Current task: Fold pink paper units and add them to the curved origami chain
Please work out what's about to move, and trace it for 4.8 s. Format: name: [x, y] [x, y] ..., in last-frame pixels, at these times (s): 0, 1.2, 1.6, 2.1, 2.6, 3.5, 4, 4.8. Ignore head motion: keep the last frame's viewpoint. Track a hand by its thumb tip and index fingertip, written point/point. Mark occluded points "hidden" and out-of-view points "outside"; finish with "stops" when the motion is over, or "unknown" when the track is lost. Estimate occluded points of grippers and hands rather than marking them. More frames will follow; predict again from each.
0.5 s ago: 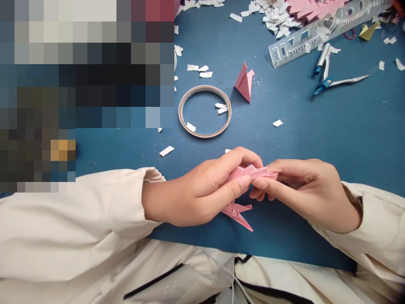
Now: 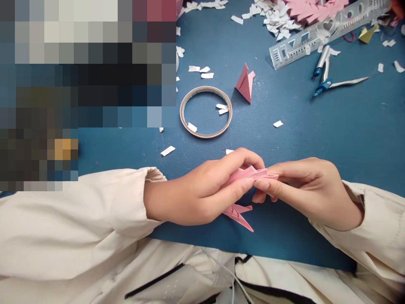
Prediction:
curved pink origami chain: [244, 190] [243, 181] [259, 194] [231, 199] stops
thin roll of double-sided tape: [206, 112] [206, 112] [206, 112] [207, 113] [248, 131] [256, 153] [258, 167] [264, 165]
left hand: [258, 182]/[265, 179] [254, 171]/[250, 183] [246, 211]/[263, 212] [234, 157]/[231, 151] [252, 152]/[250, 155] [261, 179]/[264, 174] [260, 189]/[267, 191] [260, 201]/[265, 194]
right hand: [253, 185]/[252, 193] [287, 156]/[276, 174] [282, 132]/[273, 134] [277, 133]/[270, 134] [263, 159]/[271, 129] [273, 179]/[270, 186] [273, 184]/[274, 202] [277, 200]/[273, 212]

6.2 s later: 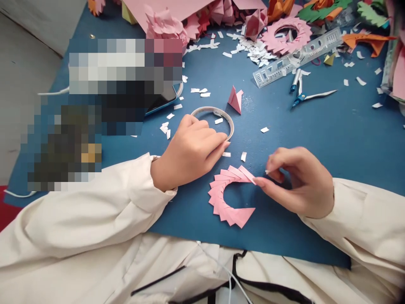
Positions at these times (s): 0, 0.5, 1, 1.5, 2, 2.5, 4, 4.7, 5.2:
curved pink origami chain: [220, 197] [241, 193] [226, 144] [223, 137] stops
small piece of double-sided tape: [267, 171] [265, 162] [264, 158] [251, 161] [241, 155] [241, 157] [246, 169] [250, 174] [252, 172]
left hand: [230, 145]/[225, 147] [240, 217]/[230, 209] [239, 178]/[235, 169] [239, 166]/[244, 167] [237, 159]/[240, 162] [237, 158]/[241, 166] [240, 170]/[246, 182] [243, 176]/[249, 181] [243, 177]/[250, 180]
right hand: [258, 180]/[269, 179] [259, 166]/[265, 165] [272, 143]/[259, 159] [273, 158]/[252, 159] [269, 171]/[244, 154] [264, 174]/[240, 155] [256, 184]/[232, 153] [255, 175]/[250, 175] [258, 172]/[253, 174]

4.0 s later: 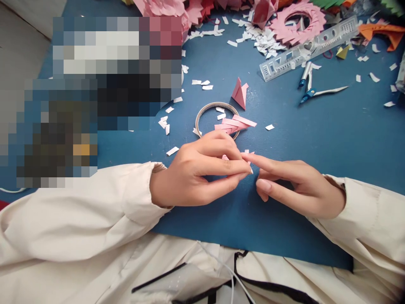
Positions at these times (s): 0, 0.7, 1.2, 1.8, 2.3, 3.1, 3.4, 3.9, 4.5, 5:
small piece of double-sided tape: [251, 170] [254, 174] [256, 172] [254, 176] [253, 175] [256, 179] [254, 180] [253, 178] [255, 178] [256, 169]
left hand: [244, 170]/[251, 183] [247, 176]/[253, 182] [246, 177]/[254, 180] [250, 179]/[254, 182] [250, 179]/[253, 185] [251, 182]/[256, 187] stops
right hand: [260, 185]/[236, 152] [259, 175]/[255, 175] [262, 173]/[257, 175] [259, 176]/[256, 180] [259, 182]/[255, 181] [260, 180]/[258, 185] [261, 183]/[258, 190] [259, 182]/[255, 189] [261, 180]/[260, 189] [263, 173]/[264, 181]

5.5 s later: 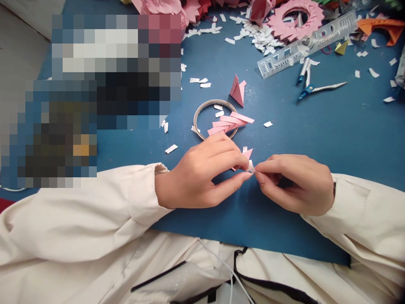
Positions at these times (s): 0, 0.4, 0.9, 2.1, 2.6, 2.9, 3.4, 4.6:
white tape backing strip: hidden hidden hidden [256, 162] [256, 161] [256, 161] [255, 160] [255, 154]
left hand: [248, 173]/[248, 174] [245, 170]/[246, 174] [247, 171]/[251, 179] [244, 168]/[243, 175] [245, 167]/[242, 174] [244, 167]/[243, 173] [243, 167]/[242, 173] [242, 169]/[240, 176]
right hand: [258, 173]/[257, 179] [260, 168]/[261, 177] [262, 168]/[262, 176] [264, 165]/[263, 172] [264, 165]/[265, 172] [264, 164]/[265, 172] [264, 163]/[265, 171] [264, 158]/[264, 164]

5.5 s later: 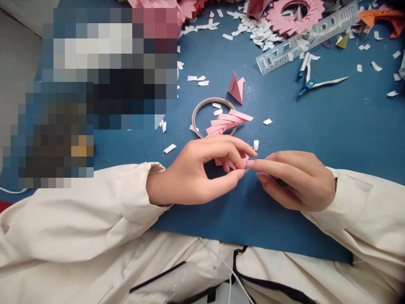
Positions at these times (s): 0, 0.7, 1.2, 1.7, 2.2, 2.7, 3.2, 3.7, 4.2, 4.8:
curved pink origami chain: [218, 130] [218, 130] [218, 130] [218, 130] [215, 138] stops
small piece of double-sided tape: [246, 168] [247, 171] [247, 170] [247, 167] [249, 153] [248, 153] hidden hidden hidden hidden
left hand: [243, 171]/[245, 176] [239, 169]/[241, 177] [242, 171]/[237, 177] [241, 171]/[236, 171] [239, 170]/[244, 157] [237, 177]/[234, 159] [234, 177]/[240, 156] [233, 178]/[236, 157] [238, 182]/[240, 160] [237, 176]/[242, 156]
right hand: [263, 172]/[245, 167] [256, 171]/[250, 170] [257, 170]/[252, 169] [263, 171]/[256, 169] [255, 174]/[253, 155] [254, 173]/[252, 154] [252, 171]/[251, 154] [252, 171]/[249, 153] stops

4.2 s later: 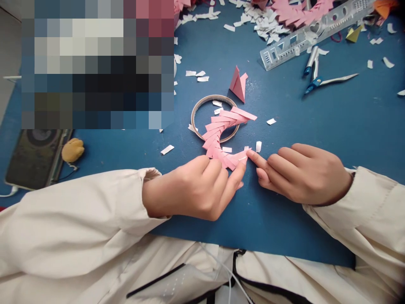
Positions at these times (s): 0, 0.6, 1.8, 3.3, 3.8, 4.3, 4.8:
curved pink origami chain: [214, 143] [214, 142] [213, 142] [215, 149] [214, 153] stops
left hand: [240, 186]/[242, 163] [239, 179]/[244, 158] [238, 178]/[242, 160] [238, 186]/[236, 173] [238, 191]/[228, 184] [238, 191]/[225, 187] [238, 191]/[223, 189]
right hand: [254, 174]/[250, 157] [255, 173]/[250, 157] [260, 167]/[250, 159] [260, 178]/[251, 165] [259, 172]/[253, 168] [259, 169]/[253, 166] [256, 170]/[254, 165]

